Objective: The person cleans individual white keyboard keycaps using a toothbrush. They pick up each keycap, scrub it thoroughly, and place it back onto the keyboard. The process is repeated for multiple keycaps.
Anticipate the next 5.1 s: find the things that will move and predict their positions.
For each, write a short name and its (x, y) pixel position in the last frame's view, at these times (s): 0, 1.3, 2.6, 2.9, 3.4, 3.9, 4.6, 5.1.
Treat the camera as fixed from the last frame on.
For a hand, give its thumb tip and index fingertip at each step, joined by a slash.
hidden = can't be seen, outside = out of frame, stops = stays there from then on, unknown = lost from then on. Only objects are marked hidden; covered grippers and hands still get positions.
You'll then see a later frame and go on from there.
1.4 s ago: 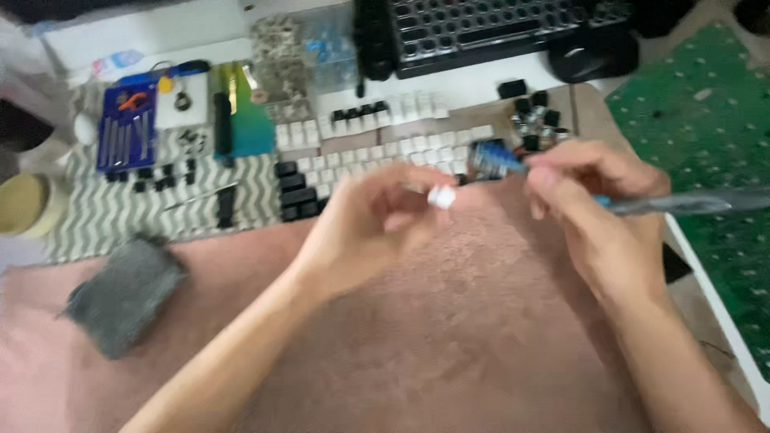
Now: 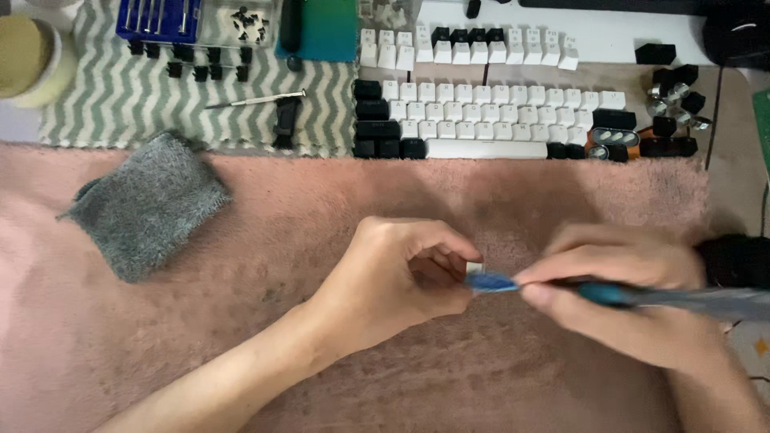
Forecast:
blue and gray toothbrush: (626, 296) (625, 285) (622, 275) (650, 274) outside outside outside outside
white keycap: (474, 269) (471, 263) (476, 239) (482, 238) (632, 68) (630, 50) stops
left hand: (471, 295)/(481, 268) (474, 292)/(487, 223) (467, 259)/(503, 238) (473, 251)/(501, 225) (638, 78)/(637, 68) (632, 70)/(631, 34) (562, 69)/(576, 32) (591, 81)/(592, 36)
right hand: (522, 294)/(509, 279) (543, 263)/(535, 247) (545, 251)/(537, 223) (556, 227)/(546, 214) outside outside outside outside

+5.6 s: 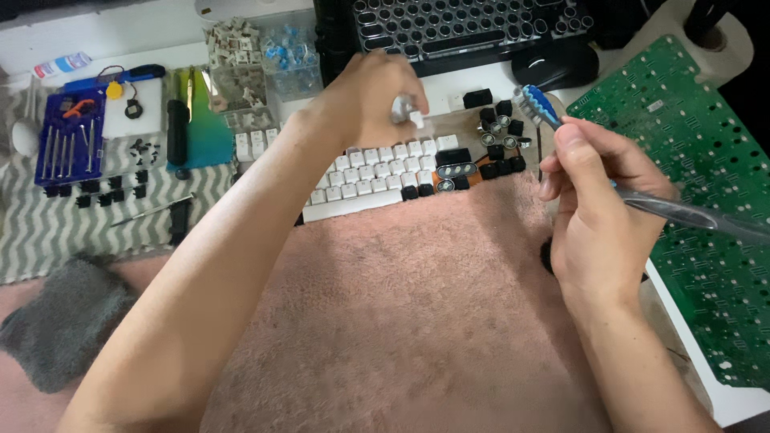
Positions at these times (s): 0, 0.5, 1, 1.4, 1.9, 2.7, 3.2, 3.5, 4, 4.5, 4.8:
blue and gray toothbrush: (626, 195) (545, 248) (481, 285) (481, 280) (468, 280) (468, 271) (469, 290) (473, 288) (469, 260) (505, 239) (600, 207)
white keycap: (416, 118) (387, 229) (353, 286) (346, 282) (338, 281) (346, 290) (377, 306) (378, 308) (354, 273) (348, 251) (384, 146)
left hand: (427, 134)/(423, 117) (385, 259)/(401, 225) (350, 297)/(370, 263) (345, 291)/(373, 268) (342, 288)/(355, 282) (357, 303)/(367, 282) (380, 335)/(384, 306) (378, 333)/(387, 312) (357, 279)/(372, 270) (353, 265)/(360, 240) (384, 159)/(384, 136)
right hand: (568, 131)/(564, 124) (455, 245)/(443, 242) (403, 290)/(392, 274) (418, 270)/(410, 263) (410, 274)/(403, 265) (415, 282)/(405, 267) (405, 316)/(396, 317) (417, 316)/(406, 318) (400, 271)/(387, 256) (423, 232)/(417, 228) (526, 153)/(519, 156)

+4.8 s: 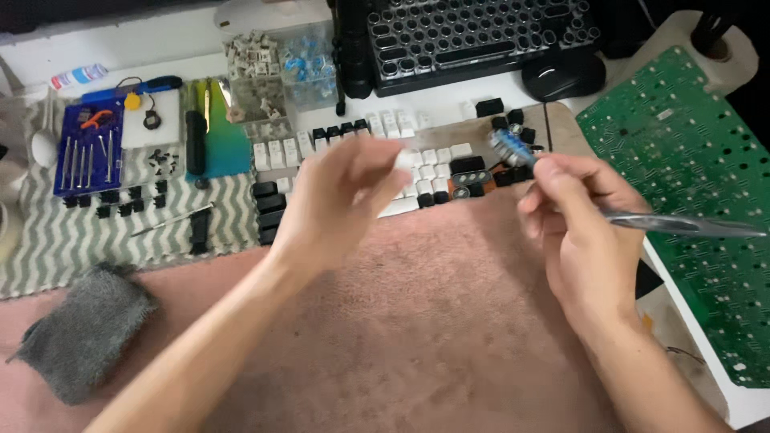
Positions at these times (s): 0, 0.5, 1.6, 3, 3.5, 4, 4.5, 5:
blue and gray toothbrush: (620, 218) (654, 209) (641, 213) (507, 298) (501, 297) (501, 275) stops
white keycap: (407, 160) (458, 114) hidden (454, 113) stops
white keycap: (422, 118) hidden hidden (381, 274) (380, 283) (388, 292) (380, 293) (381, 283)
left hand: (406, 173)/(404, 149) (485, 133)/(457, 118) (458, 118)/(450, 103) (367, 288)/(373, 239) (367, 290)/(371, 243) (382, 308)/(376, 247) (382, 306)/(365, 259) (386, 303)/(374, 252)
right hand: (545, 166)/(538, 168) (587, 147)/(584, 144) (575, 152)/(569, 154) (426, 295)/(417, 286) (430, 288)/(424, 275) (432, 285)/(422, 269) (437, 290)/(426, 271) (441, 288)/(430, 276)

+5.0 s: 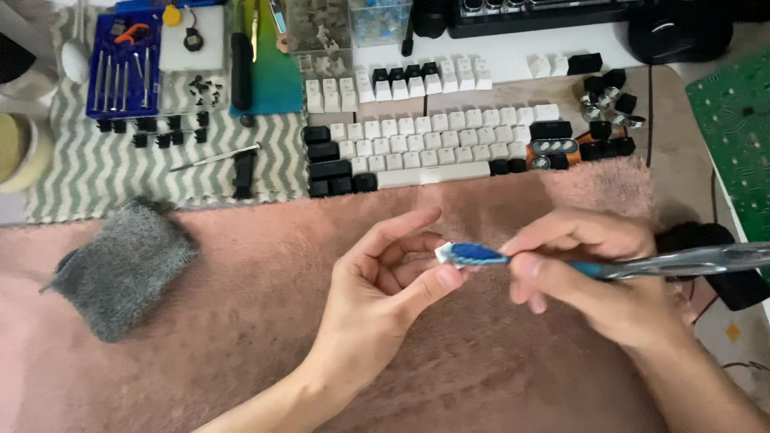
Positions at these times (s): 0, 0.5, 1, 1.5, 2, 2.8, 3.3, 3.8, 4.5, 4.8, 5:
blue and gray toothbrush: (604, 268) (605, 265) (747, 204) outside outside outside outside (747, 216) (603, 261) (593, 266) (593, 264)
white keycap: (446, 254) (444, 246) (505, 83) (521, 64) stops
white keycap: (484, 82) (484, 82) (484, 82) (484, 82) (484, 82) (485, 82) (484, 79) (541, 122) (444, 238) (445, 253) (448, 262)
left hand: (455, 278)/(439, 217) (450, 271)/(433, 205) (513, 92)/(511, 49) (526, 69)/(533, 33) (485, 83)/(501, 50) (482, 98)/(486, 78) (486, 96)/(492, 61) (534, 144)/(524, 106) (443, 250)/(456, 227) (447, 269)/(437, 244) (449, 275)/(438, 252)
right hand: (517, 268)/(504, 252) (523, 267)/(504, 254) (673, 132)/(657, 138) (720, 122)/(704, 120) (716, 124)/(710, 121) (713, 126)/(701, 125) (717, 122)/(711, 123) (634, 158)/(631, 154) (493, 245)/(487, 227) (486, 258)/(476, 242) (485, 266)/(472, 252)

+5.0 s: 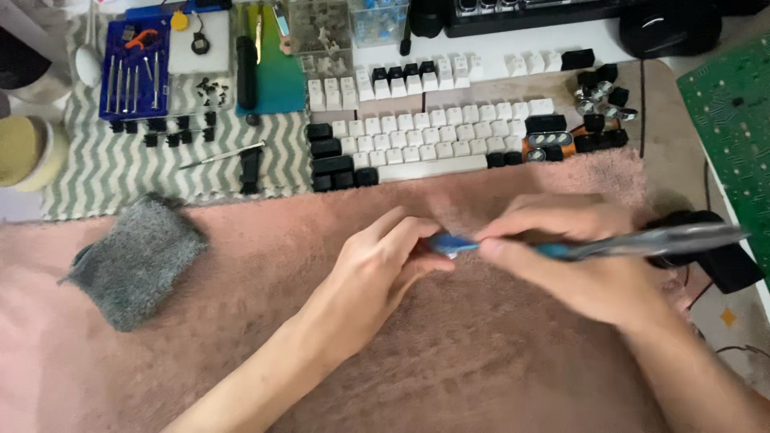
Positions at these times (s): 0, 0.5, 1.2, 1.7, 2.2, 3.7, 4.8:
blue and gray toothbrush: (587, 249) (597, 240) (596, 234) (600, 250) (665, 213) (762, 183) (560, 273)
white keycap: (449, 251) (450, 245) (454, 230) (435, 220) (444, 218) (511, 90) (511, 90)
white keycap: (462, 81) (462, 81) (462, 81) (462, 81) (462, 81) (466, 85) (421, 272)
left hand: (450, 263)/(439, 242) (445, 251)/(443, 234) (455, 244)/(473, 212) (425, 225)/(443, 220) (444, 229)/(450, 215) (463, 94)/(464, 79) (423, 289)/(427, 239)
right hand: (485, 254)/(472, 241) (503, 244)/(490, 226) (503, 237)/(491, 220) (508, 248)/(500, 227) (564, 173)/(562, 174) (686, 105)/(683, 103) (464, 278)/(453, 268)

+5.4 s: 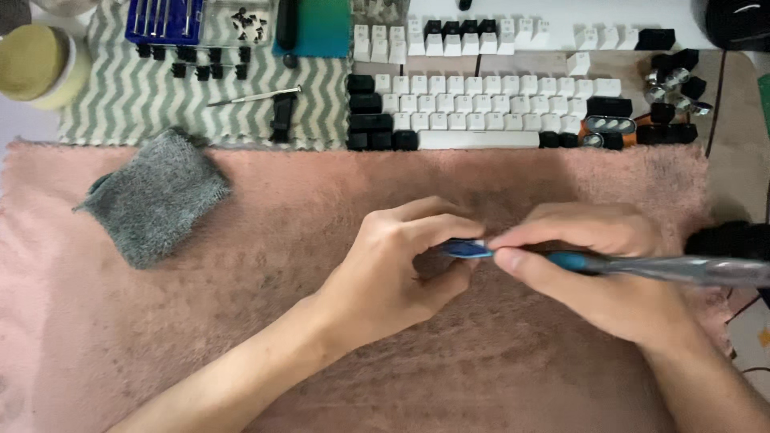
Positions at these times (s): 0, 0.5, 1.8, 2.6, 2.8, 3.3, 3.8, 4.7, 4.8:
blue and gray toothbrush: (608, 265) (600, 263) (632, 233) (639, 257) (635, 269) (638, 271) (632, 267) (642, 257) (622, 264)
white keycap: (478, 244) (488, 246) (459, 198) (567, 63) stops
white keycap: (507, 47) (507, 47) (507, 47) (507, 47) (507, 47) (507, 47) (511, 55) (477, 219) (470, 230)
left hand: (470, 265)/(486, 234) (487, 266)/(491, 239) (465, 217)/(471, 184) (557, 55)/(570, 61) (565, 44)/(577, 58) (508, 43)/(509, 31) (509, 62)/(517, 41) (469, 230)/(496, 182) (471, 251)/(498, 182)
right hand: (496, 259)/(486, 245) (509, 260)/(496, 238) (539, 211)/(527, 199) (551, 233)/(538, 214) (549, 242)/(544, 229) (553, 238)/(549, 228) (548, 237)/(542, 222) (547, 228)/(543, 222) (532, 252)/(520, 236)

